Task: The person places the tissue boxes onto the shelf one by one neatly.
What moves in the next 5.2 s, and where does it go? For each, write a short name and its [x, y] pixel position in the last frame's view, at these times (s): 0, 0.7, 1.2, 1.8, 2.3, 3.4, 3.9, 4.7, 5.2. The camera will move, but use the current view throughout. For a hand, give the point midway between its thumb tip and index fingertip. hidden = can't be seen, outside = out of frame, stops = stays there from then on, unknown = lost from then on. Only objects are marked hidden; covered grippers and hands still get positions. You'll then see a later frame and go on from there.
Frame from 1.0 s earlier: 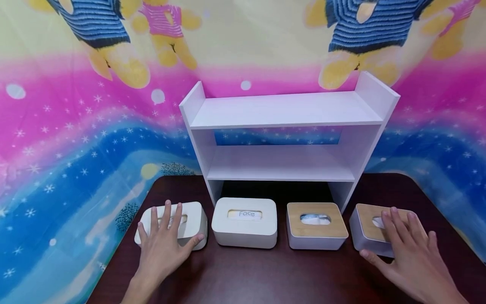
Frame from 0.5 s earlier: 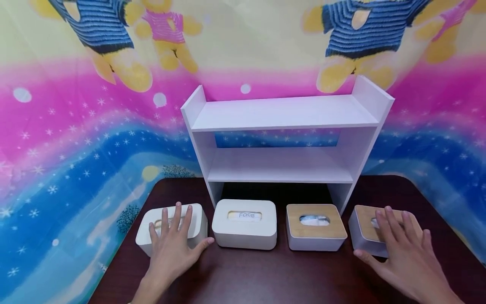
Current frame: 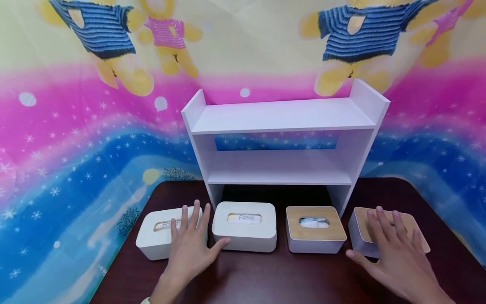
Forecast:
white tissue box with wooden lid: [315, 229] [315, 229] [315, 229] [315, 229] [315, 229] [315, 229] [315, 230] [317, 220] [316, 203]
left hand: [221, 222] [260, 227] [282, 229] [302, 234] [305, 237] [296, 232] [296, 233] [296, 221] [294, 206]
right hand: [362, 229] [345, 230] [336, 231] [332, 231] [334, 232] [339, 233] [340, 234] [343, 221] [345, 205]

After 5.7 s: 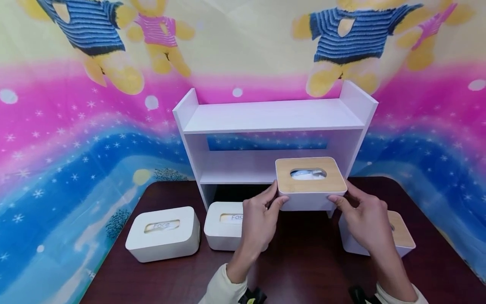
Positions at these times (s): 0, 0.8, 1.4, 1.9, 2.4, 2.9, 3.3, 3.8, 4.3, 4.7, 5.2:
white tissue box with wooden lid: [310, 183] [312, 163] [312, 159] stops
left hand: [286, 187] [291, 163] [293, 159] [285, 166] [258, 180] [231, 194] [219, 203] [217, 213] [215, 223] [216, 228] [219, 226]
right hand: [338, 184] [340, 162] [340, 159] [343, 166] [336, 182] [319, 190] [300, 201] [275, 219] unknown

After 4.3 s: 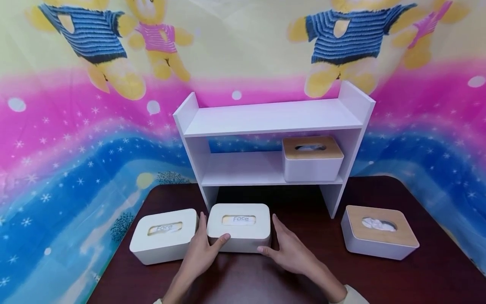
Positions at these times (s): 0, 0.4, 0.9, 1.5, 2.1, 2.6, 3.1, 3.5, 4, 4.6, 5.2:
cream rounded tissue box: [239, 227] [239, 227] [240, 227] [243, 213] [239, 188] [235, 168] [232, 160] stops
left hand: [217, 223] [218, 229] [221, 227] [218, 215] [210, 193] [208, 170] [207, 162] [207, 160] [207, 159] [199, 173] [170, 199]

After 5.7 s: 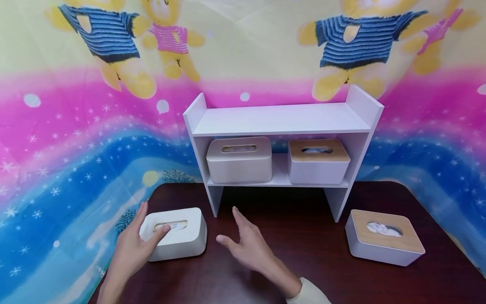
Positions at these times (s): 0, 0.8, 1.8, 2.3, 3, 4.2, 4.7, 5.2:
cream rounded tissue box: [173, 234] [173, 234] [188, 236] [215, 232] [252, 217] [252, 182] [248, 166] [244, 155]
left hand: [159, 213] [144, 228] [164, 243] [189, 240] [220, 222] [215, 183] [210, 165] [205, 150]

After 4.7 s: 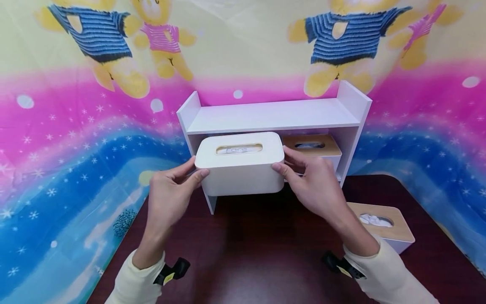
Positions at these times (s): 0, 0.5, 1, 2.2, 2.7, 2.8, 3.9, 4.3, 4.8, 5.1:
cream rounded tissue box: [240, 162] [237, 152] [233, 137] [227, 99] stops
left hand: [204, 162] [199, 147] [192, 130] [190, 89] [193, 91] [194, 90] [183, 106] [191, 139] [215, 178] [230, 189]
right hand: [280, 156] [277, 142] [275, 125] [259, 88] [256, 91] [256, 91] [285, 103] [304, 146] [311, 186] [314, 197]

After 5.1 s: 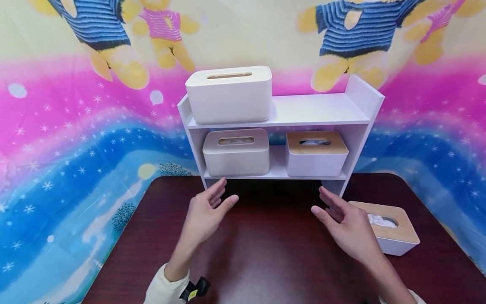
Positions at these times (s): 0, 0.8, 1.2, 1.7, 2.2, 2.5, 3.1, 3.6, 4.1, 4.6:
white tissue box with wooden lid: [384, 228] [384, 228] [384, 228] [384, 228] [384, 228] [384, 228] [380, 227] [380, 227] [376, 227] [361, 221]
left hand: [233, 187] [263, 199] [279, 202] [308, 208] [328, 213] [340, 219] [356, 230] [362, 233] [359, 234] [345, 226]
right hand: [320, 197] [346, 211] [361, 211] [395, 216] [415, 224] [415, 232] [409, 235] [409, 238] [407, 234] [393, 222]

